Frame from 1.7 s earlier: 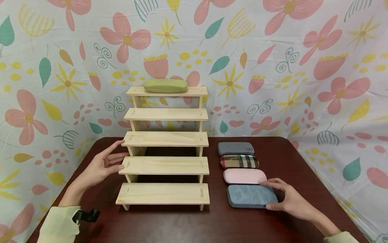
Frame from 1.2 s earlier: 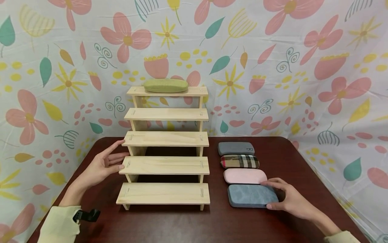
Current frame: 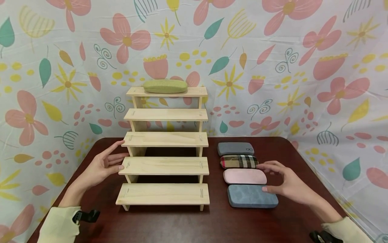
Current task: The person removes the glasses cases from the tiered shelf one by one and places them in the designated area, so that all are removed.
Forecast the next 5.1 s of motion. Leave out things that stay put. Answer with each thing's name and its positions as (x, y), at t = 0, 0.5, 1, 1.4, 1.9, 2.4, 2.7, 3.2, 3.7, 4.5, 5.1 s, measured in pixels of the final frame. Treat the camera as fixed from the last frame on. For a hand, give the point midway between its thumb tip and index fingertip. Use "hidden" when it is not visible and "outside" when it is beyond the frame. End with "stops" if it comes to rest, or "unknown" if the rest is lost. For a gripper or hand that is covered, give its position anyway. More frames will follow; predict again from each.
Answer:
olive green glasses case: (166, 86) (166, 86) (166, 86) (166, 86) (166, 86) (166, 86) (166, 86) (166, 86) (165, 86) (172, 87) (173, 87)
right hand: (264, 177) (251, 160) (238, 138) (227, 125) (217, 111) (207, 97) (202, 91) (191, 85) (183, 86) (191, 88) (187, 87)

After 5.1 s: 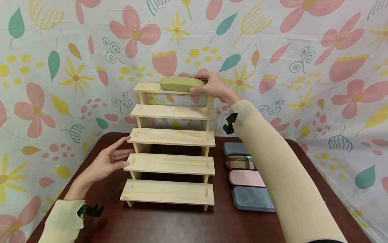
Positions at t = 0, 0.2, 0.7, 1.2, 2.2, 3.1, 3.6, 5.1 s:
olive green glasses case: (182, 84) (183, 84) (183, 84) (190, 86) (215, 99) (250, 120) (262, 130) (297, 168)
right hand: (196, 85) (196, 85) (195, 83) (203, 84) (229, 98) (265, 120) (277, 130) (312, 167)

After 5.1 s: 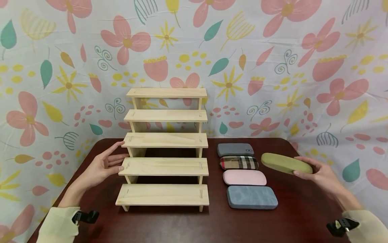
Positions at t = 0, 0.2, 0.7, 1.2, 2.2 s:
olive green glasses case: (287, 165) (288, 167) (291, 174) stops
right hand: (301, 163) (302, 165) (304, 173) (304, 175) (302, 177)

